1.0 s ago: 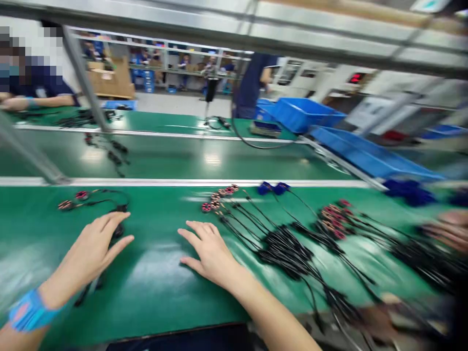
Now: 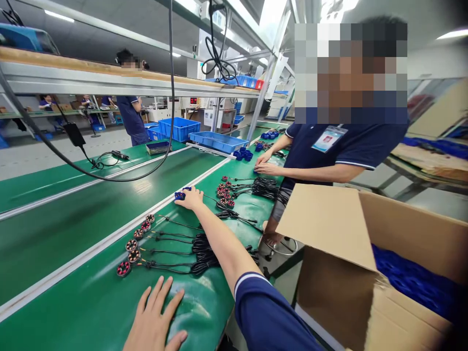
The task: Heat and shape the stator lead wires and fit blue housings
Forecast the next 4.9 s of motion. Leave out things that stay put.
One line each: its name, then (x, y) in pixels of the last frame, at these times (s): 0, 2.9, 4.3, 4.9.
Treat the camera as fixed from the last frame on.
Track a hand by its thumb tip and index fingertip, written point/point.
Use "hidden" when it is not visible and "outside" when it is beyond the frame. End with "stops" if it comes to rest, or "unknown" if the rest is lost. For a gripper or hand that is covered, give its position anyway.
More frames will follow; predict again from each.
pair of blue housings with cables: (183, 194) (224, 172) stops
bunch of stators with black cables: (172, 249) (172, 249) (171, 238) (215, 205)
left hand: (182, 325)/(184, 291) (186, 333)/(185, 292) (144, 266)/(142, 233) (203, 223)/(195, 199)
right hand: (174, 202)/(183, 194) (227, 164)/(231, 161) (206, 267)/(193, 228) (246, 219)/(234, 201)

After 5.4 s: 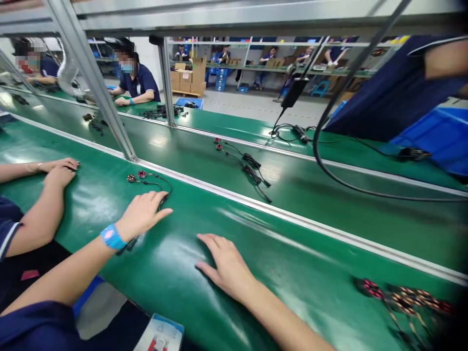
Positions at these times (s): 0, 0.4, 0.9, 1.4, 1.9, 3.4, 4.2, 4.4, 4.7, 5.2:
copper-wound stator with black cable: (131, 178) (127, 178) (173, 207) (227, 240) (223, 235) stops
red-wound stator with black cable: (142, 175) (137, 174) (162, 188) (233, 226) stops
red-wound stator with black cable: (219, 147) (219, 147) (219, 147) (219, 147) (219, 147) (271, 157) (295, 195) (295, 192) (287, 191) (236, 218)
red-wound stator with black cable: (216, 141) (216, 141) (216, 141) (216, 141) (216, 141) (275, 155) (302, 192) (301, 189) (292, 188) (237, 210)
left hand: (173, 212)/(169, 196) (131, 184)/(129, 173) (163, 210)/(164, 190) (223, 263)/(231, 232) (227, 262)/(229, 227) (226, 258)/(231, 226) (225, 254)/(230, 224) (226, 256)/(232, 225) (226, 262)/(233, 223) (226, 254)/(230, 221)
right hand: (200, 262)/(199, 236) (134, 218)/(147, 206) (214, 253)/(205, 250) (335, 336)/(341, 342) (310, 239)/(314, 227) (310, 200)/(314, 195) (321, 250)/(333, 240) (297, 205)/(305, 194) (283, 195)/(284, 192) (242, 235)/(234, 210)

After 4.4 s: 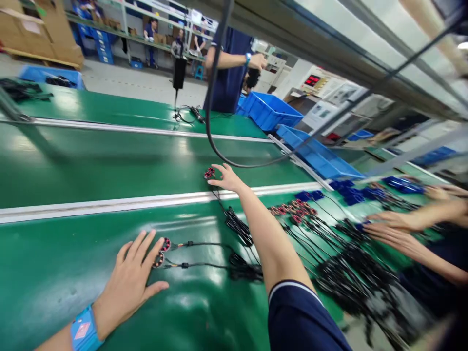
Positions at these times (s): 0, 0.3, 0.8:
red-wound stator with black cable: (208, 175) (203, 176) (167, 235)
red-wound stator with black cable: (211, 171) (206, 172) (164, 225)
right hand: (213, 185)/(215, 172) (201, 179)/(201, 176) (180, 245)/(163, 222)

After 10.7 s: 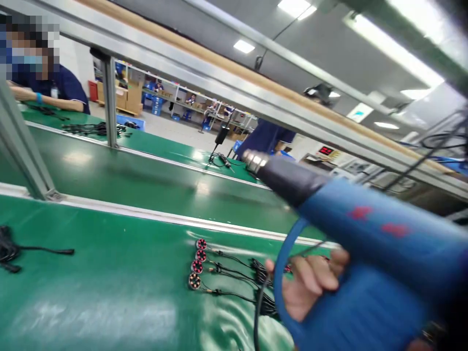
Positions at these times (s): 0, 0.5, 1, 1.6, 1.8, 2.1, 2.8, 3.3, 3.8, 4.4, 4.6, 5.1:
copper-wound stator with black cable: (195, 281) (195, 281) (195, 281) (195, 281) (195, 283) (195, 282) (195, 283) (198, 286) (197, 298) (193, 309) stops
blue heat gun: (373, 244) (297, 55) (282, 87) hidden hidden hidden hidden hidden hidden hidden hidden hidden
right hand: (446, 299)/(351, 234) (387, 18)/(333, 63) (311, 135)/(323, 113) (201, 305)/(199, 280) (200, 305)/(199, 278) (195, 298)/(197, 278) (199, 301)/(199, 273) (205, 300)/(204, 296) (210, 297)/(209, 301) (212, 295)/(205, 281) (226, 274)/(219, 266) (206, 286)/(202, 274)

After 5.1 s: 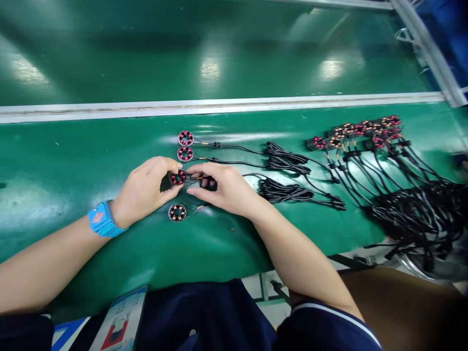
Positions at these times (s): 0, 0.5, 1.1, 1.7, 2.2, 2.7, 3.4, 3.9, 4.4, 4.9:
red-wound stator with black cable: (178, 177) (184, 185) (178, 190) stops
red-wound stator with black cable: (185, 154) (185, 154) (187, 154) (179, 166) (181, 168) (176, 171) stops
red-wound stator with black cable: (186, 138) (186, 138) (186, 138) (186, 138) (186, 138) (186, 138) (181, 143) (176, 150) stops
left hand: (181, 183)/(178, 175) (187, 192)/(182, 175) (182, 167)/(185, 154) (182, 171)/(181, 160) (187, 175)/(183, 165) (185, 152)/(181, 128) (179, 152)/(180, 131) (178, 158)/(176, 130) (170, 148)/(171, 125) (165, 159)/(158, 154)
right hand: (191, 188)/(186, 176) (198, 174)/(196, 179) (213, 163)/(203, 148) (193, 175)/(192, 170) (195, 161)/(191, 157) (206, 150)/(200, 127) (191, 143)/(194, 147) (188, 157)/(183, 139) (177, 161)/(175, 145) (184, 161)/(179, 141)

